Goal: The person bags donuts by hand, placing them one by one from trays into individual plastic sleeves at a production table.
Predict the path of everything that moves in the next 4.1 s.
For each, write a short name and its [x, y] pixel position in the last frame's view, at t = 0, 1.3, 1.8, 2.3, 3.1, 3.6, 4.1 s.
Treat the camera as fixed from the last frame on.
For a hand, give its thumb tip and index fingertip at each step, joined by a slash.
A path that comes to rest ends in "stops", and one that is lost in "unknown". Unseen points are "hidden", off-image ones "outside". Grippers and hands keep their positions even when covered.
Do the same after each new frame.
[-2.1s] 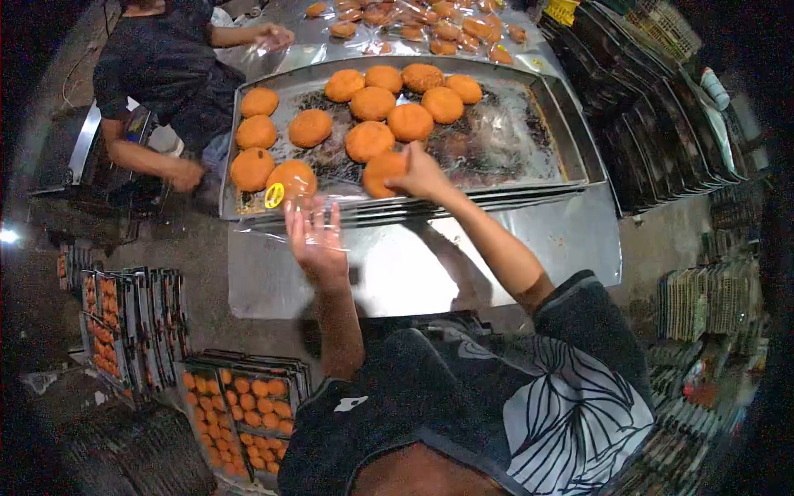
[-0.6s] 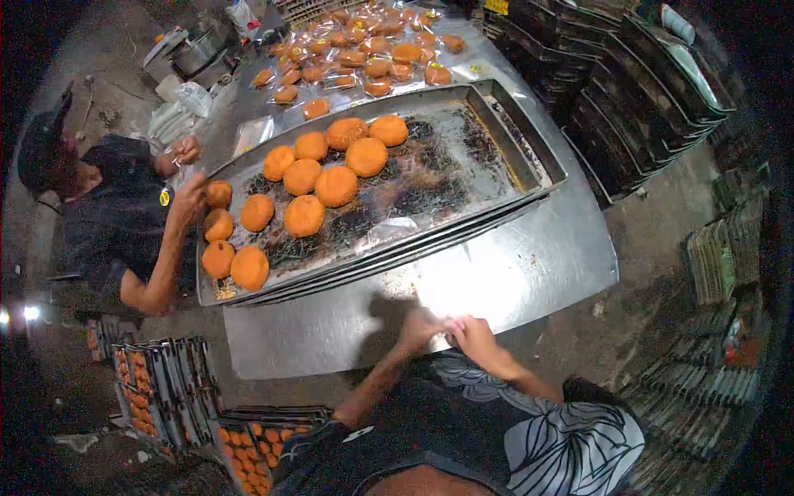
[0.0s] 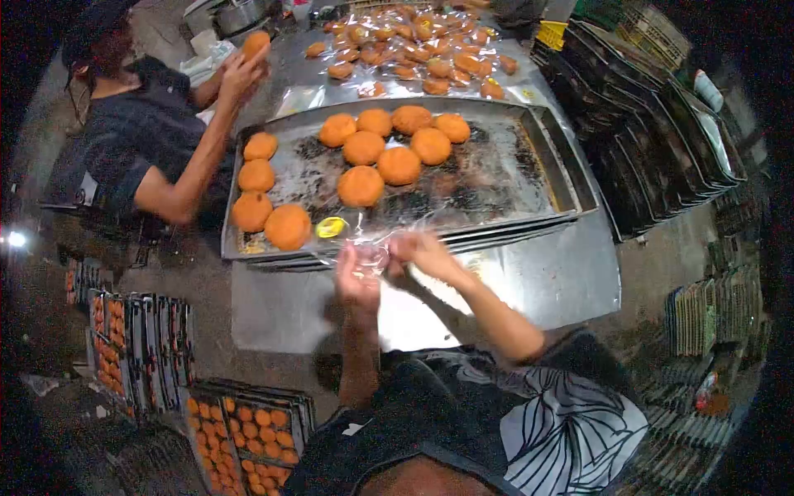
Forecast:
round golden donut: [431, 145] [431, 145] [431, 145] [431, 145] [426, 225] [463, 232] hidden
clear plastic sleeve with yellow label: [354, 242] [536, 39] hidden hidden hidden hidden hidden
clear plastic sleeve with yellow label: hidden hidden [489, 295] [432, 226] [384, 196] [482, 234] hidden
left hand: [351, 251]/[364, 238] [487, 320]/[481, 311] [500, 300]/[495, 300] [426, 231]/[432, 217] [401, 204]/[390, 183] [514, 286]/[510, 282] [496, 301]/[498, 296]
right hand: [393, 239]/[391, 224] [511, 206]/[514, 181] [497, 310]/[495, 308] [491, 228]/[460, 219] [438, 239]/[455, 195] [505, 210]/[505, 217] [506, 317]/[502, 313]

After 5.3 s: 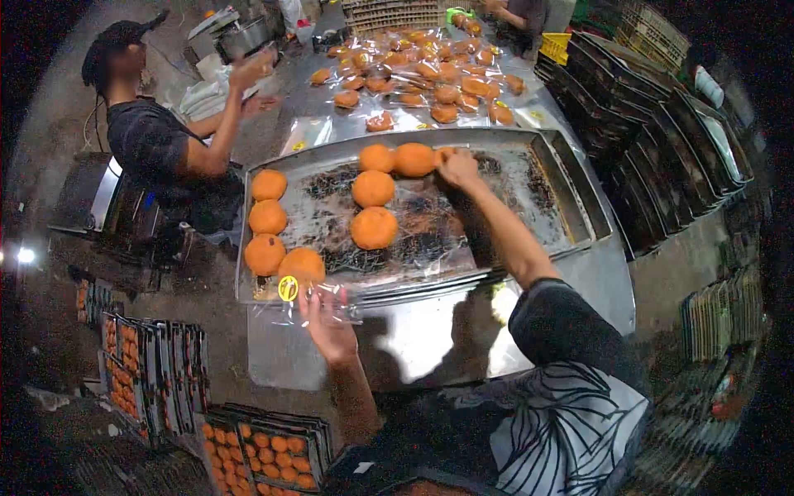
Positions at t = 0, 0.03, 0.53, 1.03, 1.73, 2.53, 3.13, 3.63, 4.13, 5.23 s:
round golden donut: [443, 159] [433, 169] [448, 272] [514, 266] hidden hidden hidden hidden hidden hidden
round golden donut: [373, 228] [373, 228] [373, 228] [373, 228] [373, 228] [373, 228] [373, 228] [371, 288] [501, 279] hidden
round golden donut: [414, 159] [401, 168] [347, 207] stops
round golden donut: [377, 159] [361, 161] [300, 187] stops
clear plastic sleeve with yellow label: [315, 304] [312, 303] [417, 270] [529, 271] hidden hidden hidden hidden hidden hidden
clear plastic sleeve with yellow label: hidden hidden hidden hidden [534, 342] [485, 339] [320, 315] [343, 281] [512, 281] hidden
left hand: [311, 298]/[305, 283] [310, 297]/[303, 282] [418, 283]/[402, 254] [523, 340]/[522, 326] [533, 347]/[529, 341] [476, 343]/[475, 335] [310, 313]/[319, 295] [328, 300]/[331, 279] [521, 338]/[519, 329] [518, 334]/[513, 324]
right hand: [436, 163]/[442, 155] [432, 180]/[437, 166] [455, 310]/[476, 254] [546, 254]/[545, 245] [538, 351]/[533, 352] [482, 343]/[488, 343] [354, 309]/[342, 287] [394, 323]/[382, 287] [536, 267]/[536, 248] [535, 291]/[506, 280]

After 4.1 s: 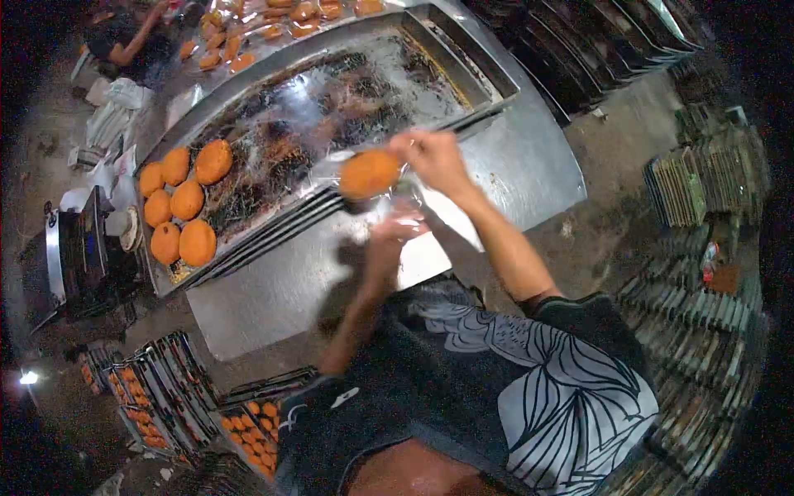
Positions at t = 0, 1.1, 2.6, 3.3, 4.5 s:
clear plastic sleeve with yellow label: hidden hidden hidden [409, 218] [191, 339]
left hand: [417, 234]/[414, 224] [402, 231]/[391, 222] [438, 230]/[424, 217] [423, 234]/[420, 232] [192, 338]/[188, 330]
right hand: [390, 147]/[385, 126] [402, 176]/[366, 174] [307, 106]/[307, 87] [429, 230]/[423, 225] [150, 200]/[148, 179]

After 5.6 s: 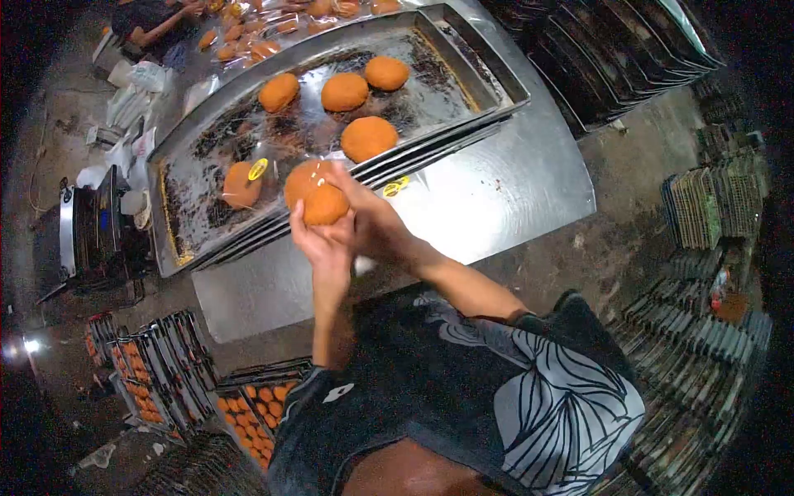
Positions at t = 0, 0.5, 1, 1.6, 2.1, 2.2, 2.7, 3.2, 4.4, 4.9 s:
round golden donut: [368, 139] [368, 139] [368, 139] [368, 139] [358, 141] [360, 137] [327, 221] [315, 187] hidden hidden
clear plastic sleeve with yellow label: [288, 181] [313, 198] hidden hidden hidden hidden hidden hidden hidden hidden
clear plastic sleeve with yellow label: hidden hidden hidden [387, 229] [252, 239] [232, 248] [274, 208] [279, 176] hidden hidden
left hand: [304, 201]/[324, 179] [313, 223]/[333, 199] [406, 232]/[403, 224] [414, 247]/[413, 246] [234, 238]/[240, 226] [217, 249]/[220, 236] [285, 215]/[283, 188] [305, 204]/[308, 173] [404, 230]/[401, 217] [398, 220]/[400, 216]
right hand: [338, 225]/[346, 165] [356, 221]/[369, 166] [344, 144]/[341, 122] [422, 234]/[414, 224] [354, 129]/[367, 114] [362, 141]/[379, 117] [321, 224]/[353, 164] [324, 226]/[341, 170] [426, 261]/[422, 250] [423, 248]/[422, 238]

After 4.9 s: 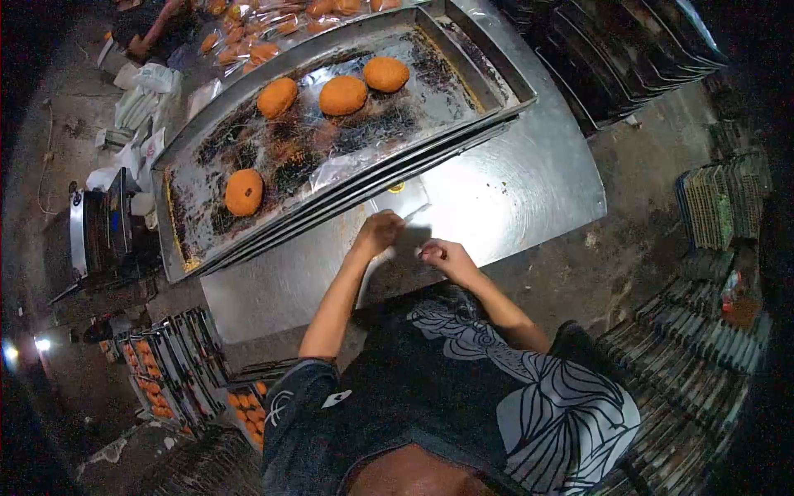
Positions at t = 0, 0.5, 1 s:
clear plastic sleeve with yellow label: [402, 211] [398, 252] [211, 286]
left hand: [400, 227]/[403, 222] [412, 248]/[411, 244] [208, 284]/[210, 268]
right hand: [424, 256]/[424, 246] [420, 245]/[415, 238] [244, 226]/[238, 214]

